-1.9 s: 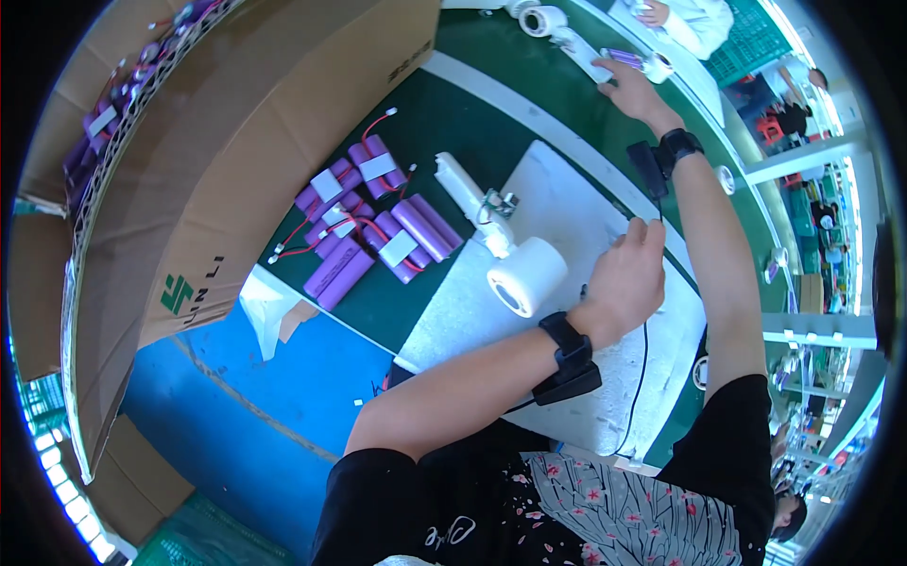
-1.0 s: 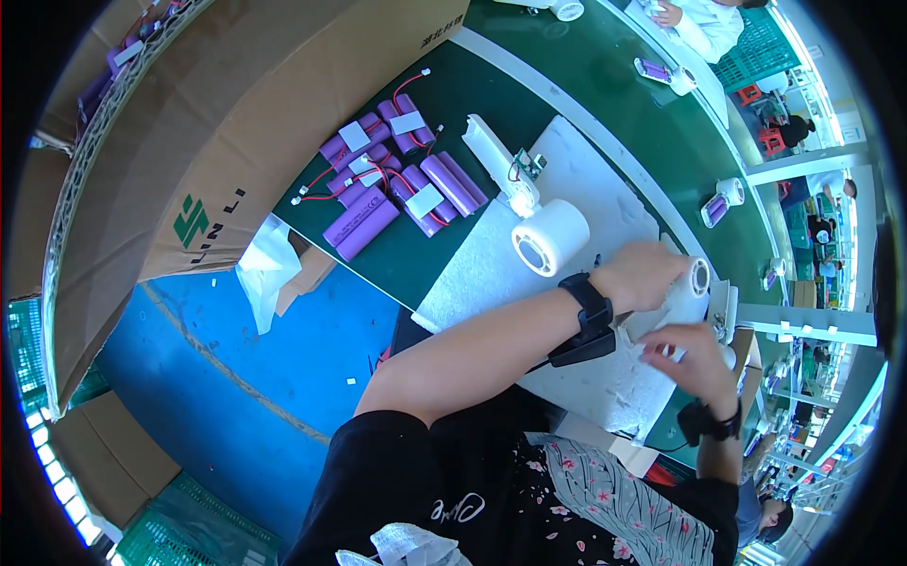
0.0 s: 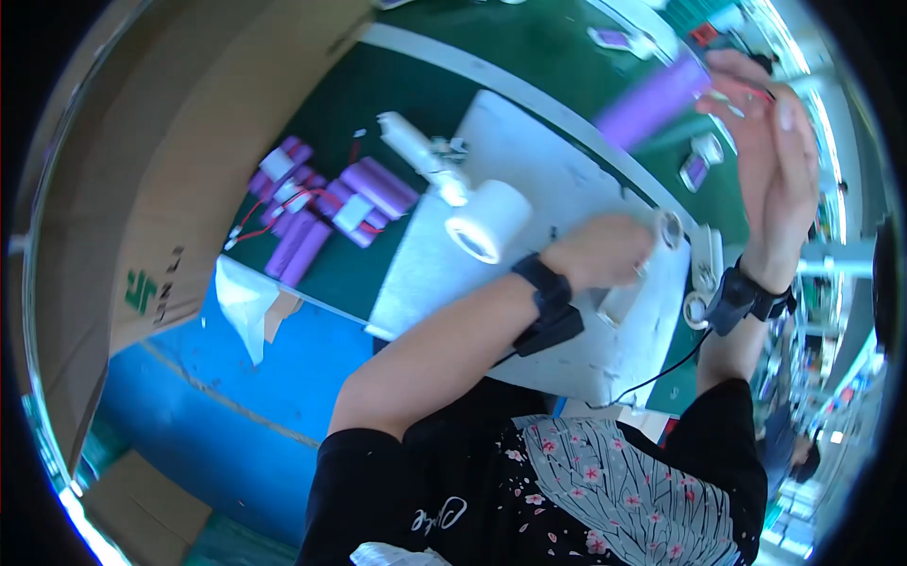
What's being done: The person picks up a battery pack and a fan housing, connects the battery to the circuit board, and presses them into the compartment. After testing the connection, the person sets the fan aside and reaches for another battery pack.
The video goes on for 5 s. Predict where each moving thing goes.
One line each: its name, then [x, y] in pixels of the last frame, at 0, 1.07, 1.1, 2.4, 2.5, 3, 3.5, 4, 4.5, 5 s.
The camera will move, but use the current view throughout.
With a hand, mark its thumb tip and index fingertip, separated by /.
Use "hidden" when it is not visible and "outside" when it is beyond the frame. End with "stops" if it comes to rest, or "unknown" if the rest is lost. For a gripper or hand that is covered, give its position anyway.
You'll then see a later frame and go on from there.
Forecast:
white handheld fan housing: [641, 266] [636, 254] [636, 254] [644, 246] [645, 246] [642, 254] stops
purple battery pack: [652, 102] [649, 289] [645, 290] hidden hidden [637, 292] [643, 288] [640, 288] stops
left hand: [625, 280]/[627, 271] [610, 277]/[621, 252] [611, 277]/[621, 252] [632, 278]/[636, 269] [632, 280]/[636, 267] [627, 267]/[629, 258] [632, 262]/[624, 255] [615, 265]/[630, 243] [615, 262]/[627, 235] [609, 260]/[627, 237]
right hand: [771, 111]/[726, 83] [629, 276]/[648, 259] [626, 278]/[643, 263] [614, 284]/[662, 223] [616, 285]/[662, 223] [623, 280]/[634, 257] [629, 274]/[631, 265] [624, 273]/[624, 268] [621, 278]/[622, 269] [619, 280]/[622, 272]

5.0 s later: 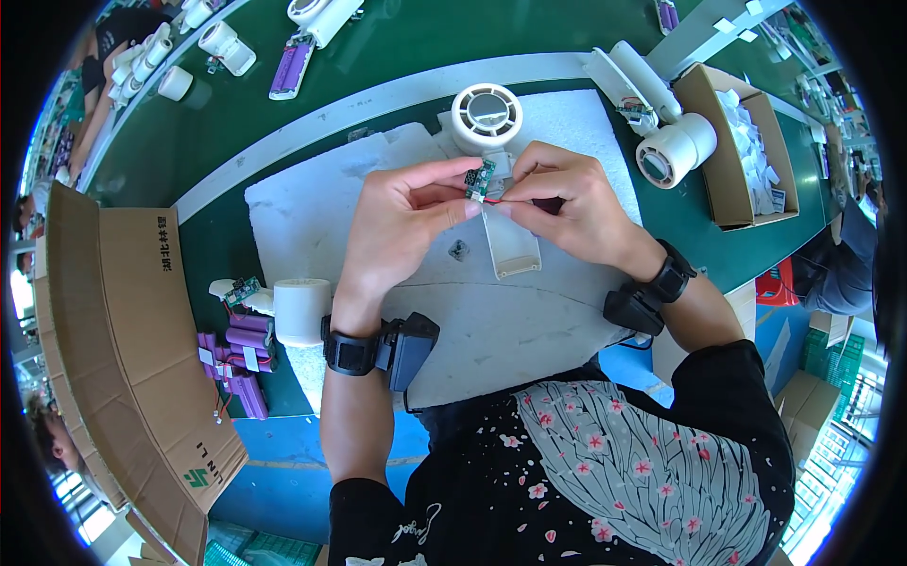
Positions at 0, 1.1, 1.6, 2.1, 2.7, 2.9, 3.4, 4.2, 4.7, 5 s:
purple battery pack: [548, 205] [543, 218] [548, 218] [546, 220] [543, 218] [544, 217] [553, 218] [553, 214] [557, 207] [571, 211]
small green circuit board: [479, 180] [502, 177] [507, 184] [508, 186] [506, 181] [504, 179] [505, 188] [499, 188] [510, 192] [508, 186]
left hand: [474, 209]/[481, 163] [475, 202]/[481, 170] [478, 206]/[489, 177] [481, 208]/[489, 182] [480, 206]/[488, 176] [495, 210]/[486, 169] [495, 213]/[490, 167] [496, 204]/[491, 163] [494, 192]/[515, 172] [495, 206]/[524, 173]
right hand: [510, 214]/[505, 205] [506, 202]/[498, 161] [512, 204]/[493, 160] [508, 205]/[492, 166] [505, 200]/[495, 165] [504, 196]/[500, 164] [516, 196]/[504, 173] [515, 191]/[510, 170] [532, 197]/[527, 172] [576, 56]/[546, 18]

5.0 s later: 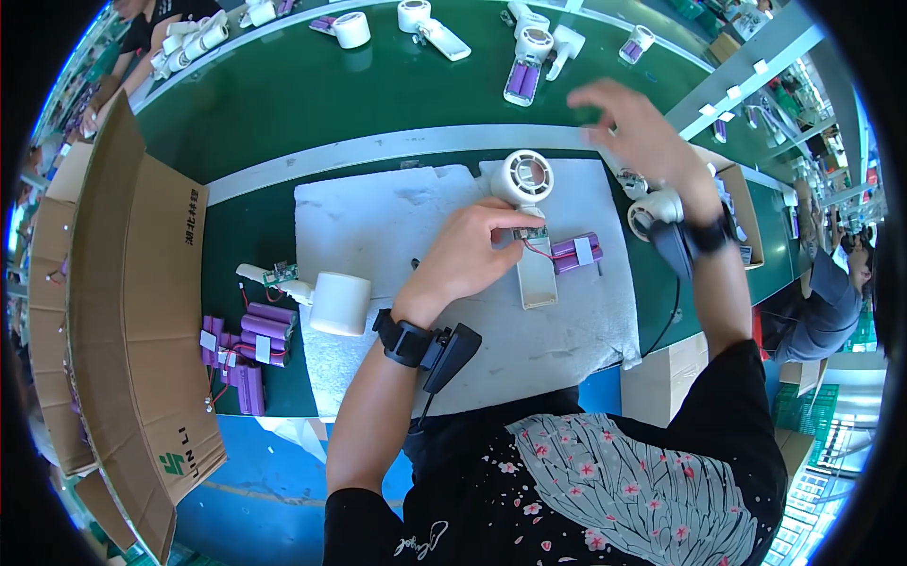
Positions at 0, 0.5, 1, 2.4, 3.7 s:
white handheld fan housing: [564, 50] [575, 63] [337, 133] [248, 241] [248, 241]
white handheld fan housing: [432, 30] [432, 30] [432, 30] [269, 160] [254, 210]
right hand: [591, 134]/[573, 100] [587, 78]/[587, 70] [376, 120]/[372, 96] [311, 181]/[305, 163] [355, 169]/[329, 134]

